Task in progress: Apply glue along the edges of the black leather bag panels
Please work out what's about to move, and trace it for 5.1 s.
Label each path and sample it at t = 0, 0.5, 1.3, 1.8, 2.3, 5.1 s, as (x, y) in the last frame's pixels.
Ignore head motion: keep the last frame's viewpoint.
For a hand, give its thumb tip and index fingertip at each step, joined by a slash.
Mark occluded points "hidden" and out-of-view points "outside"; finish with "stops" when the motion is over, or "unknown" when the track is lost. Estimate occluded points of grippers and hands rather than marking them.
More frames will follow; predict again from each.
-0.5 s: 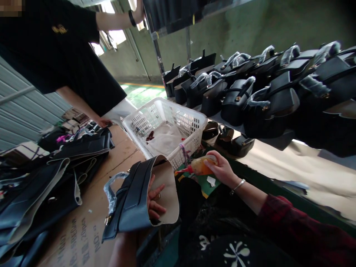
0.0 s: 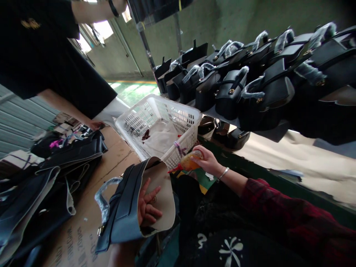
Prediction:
glue bottle with red nozzle: (189, 162) (189, 164) (195, 176) (191, 165) (194, 178) (197, 207)
right hand: (190, 157)/(193, 154) (191, 158)/(193, 155) (195, 168)/(196, 166) (192, 157)/(194, 157) (194, 169)/(196, 168) (196, 191)/(188, 200)

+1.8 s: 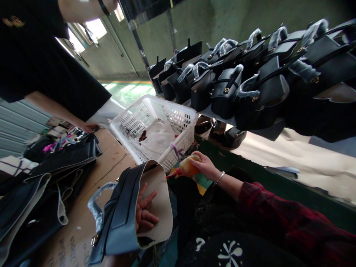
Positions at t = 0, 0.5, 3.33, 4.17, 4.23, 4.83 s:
black leather handbag shell: (132, 209) (133, 207) hidden (142, 234) (137, 226) (135, 195)
glue bottle with red nozzle: (188, 167) (192, 181) (194, 213) (190, 207) (194, 199) (199, 171)
right hand: (189, 159)/(191, 159) (191, 172)/(193, 171) (193, 195)/(185, 205) (190, 189)/(178, 200) (194, 183)/(184, 191) (202, 162)/(203, 162)

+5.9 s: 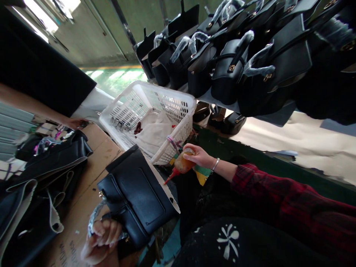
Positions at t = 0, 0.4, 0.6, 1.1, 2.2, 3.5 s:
glue bottle with red nozzle: (183, 163) (190, 171) (189, 163) (187, 168) (197, 178) (200, 184)
right hand: (182, 157)/(184, 153) (189, 163)/(189, 159) (189, 157)/(190, 154) (186, 160)/(187, 159) (199, 171)/(199, 167) (202, 175)/(202, 171)

